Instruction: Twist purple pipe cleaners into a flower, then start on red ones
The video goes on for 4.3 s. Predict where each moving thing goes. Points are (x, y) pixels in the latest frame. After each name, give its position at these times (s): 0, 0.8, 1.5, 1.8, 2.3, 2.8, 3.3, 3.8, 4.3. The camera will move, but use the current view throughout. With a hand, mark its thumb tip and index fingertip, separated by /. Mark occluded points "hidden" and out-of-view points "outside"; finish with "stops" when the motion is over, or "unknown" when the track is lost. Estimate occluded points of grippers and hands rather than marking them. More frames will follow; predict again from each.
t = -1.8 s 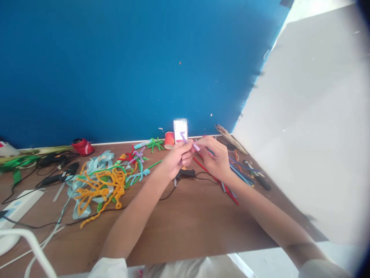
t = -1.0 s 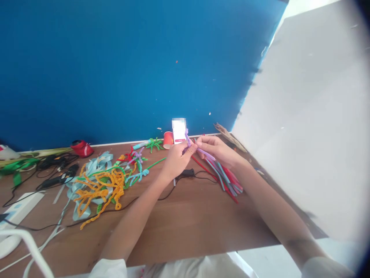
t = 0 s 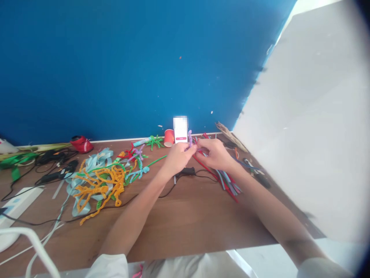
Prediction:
left hand: (199, 145)/(189, 157) (197, 142)/(192, 152) (194, 143)/(192, 150) (193, 138)/(191, 150) (194, 137)/(191, 148) (193, 142)/(187, 153) (193, 141)/(189, 151) (196, 145)/(191, 154) (199, 142)/(196, 152)
right hand: (196, 153)/(200, 155) (194, 144)/(195, 148) (193, 146)/(196, 146) (196, 145)/(192, 148) (195, 141)/(194, 146) (193, 149)/(201, 155) (197, 142)/(195, 149) (195, 145)/(198, 149) (203, 147)/(198, 149)

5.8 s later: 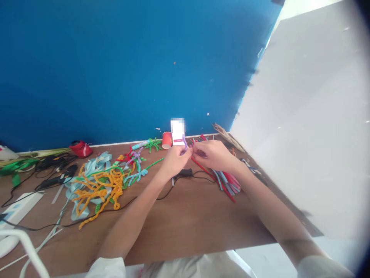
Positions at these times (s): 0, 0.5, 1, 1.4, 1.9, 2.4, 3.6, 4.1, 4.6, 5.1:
purple pipe cleaner piece: (187, 147) (184, 144) (181, 140) (184, 141) (184, 142) (188, 146) (183, 142) (183, 148) stops
left hand: (192, 149)/(188, 159) (192, 145)/(187, 156) (188, 139)/(185, 152) (188, 139)/(185, 152) (191, 141)/(187, 154) (195, 145)/(190, 154) (191, 141)/(186, 148) (193, 143)/(187, 153) (191, 139)/(186, 148) (194, 141)/(188, 151)
right hand: (196, 154)/(198, 156) (191, 148)/(197, 158) (189, 144)/(180, 147) (191, 142)/(186, 142) (192, 143)/(192, 148) (196, 149)/(194, 153) (190, 144)/(188, 144) (193, 153)/(186, 152) (193, 146)/(187, 144) (195, 149)/(188, 147)

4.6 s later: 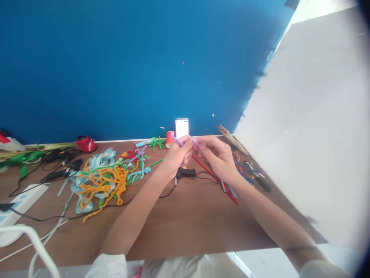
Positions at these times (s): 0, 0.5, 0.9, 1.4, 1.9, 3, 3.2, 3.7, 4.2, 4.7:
purple pipe cleaner piece: (188, 143) (189, 145) (189, 144) (191, 146) (192, 152) (191, 145) (192, 145) (189, 144) (193, 153) (191, 154)
left hand: (199, 138)/(193, 147) (201, 141)/(195, 150) (195, 139)/(194, 150) (197, 141)/(194, 151) (199, 149)/(194, 159) (196, 142)/(194, 151) (197, 143)/(193, 152) (196, 138)/(192, 150) (199, 145)/(197, 150) (198, 146)/(194, 155)
right hand: (201, 146)/(194, 143) (202, 148)/(195, 147) (197, 143)/(195, 155) (197, 144)/(204, 153) (198, 156)/(206, 163) (196, 145)/(196, 146) (196, 145)/(197, 151) (202, 141)/(200, 154) (200, 143)/(203, 154) (197, 151)/(203, 158)

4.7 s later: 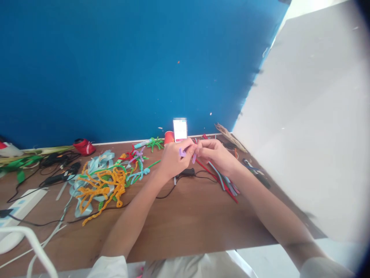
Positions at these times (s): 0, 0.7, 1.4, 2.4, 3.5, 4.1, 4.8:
purple pipe cleaner piece: (188, 154) (187, 154) (188, 144) stops
left hand: (196, 146)/(192, 154) (192, 142)/(189, 148) (193, 138)/(191, 149) (195, 141)/(193, 150) (195, 143)/(188, 153) (194, 143)/(192, 151) (193, 141)/(189, 152)
right hand: (194, 151)/(200, 158) (194, 143)/(192, 151) (196, 147)/(192, 146) (195, 146)/(199, 152) (195, 148)/(204, 158) (194, 144)/(195, 146) (195, 146)/(193, 148)

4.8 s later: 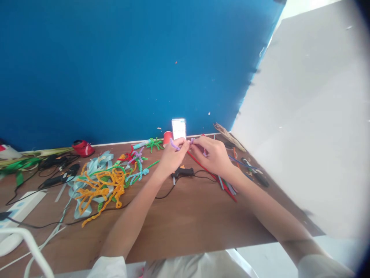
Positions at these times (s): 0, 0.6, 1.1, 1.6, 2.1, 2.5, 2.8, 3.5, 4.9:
right hand: (193, 146)/(191, 148) (192, 153)/(195, 158) (195, 139)/(196, 154) (192, 143)/(197, 153) (190, 151)/(197, 158) (193, 148)/(200, 157) (192, 145)/(202, 155) (190, 142)/(195, 157) (191, 144)/(193, 151)

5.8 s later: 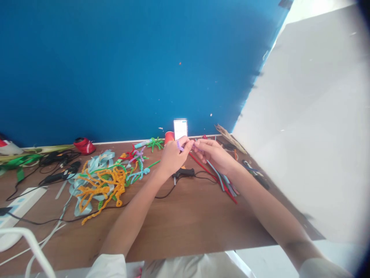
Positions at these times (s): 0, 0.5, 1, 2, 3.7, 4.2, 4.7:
right hand: (194, 143)/(198, 152) (194, 148)/(204, 151) (197, 150)/(202, 158) (197, 141)/(199, 150) unknown

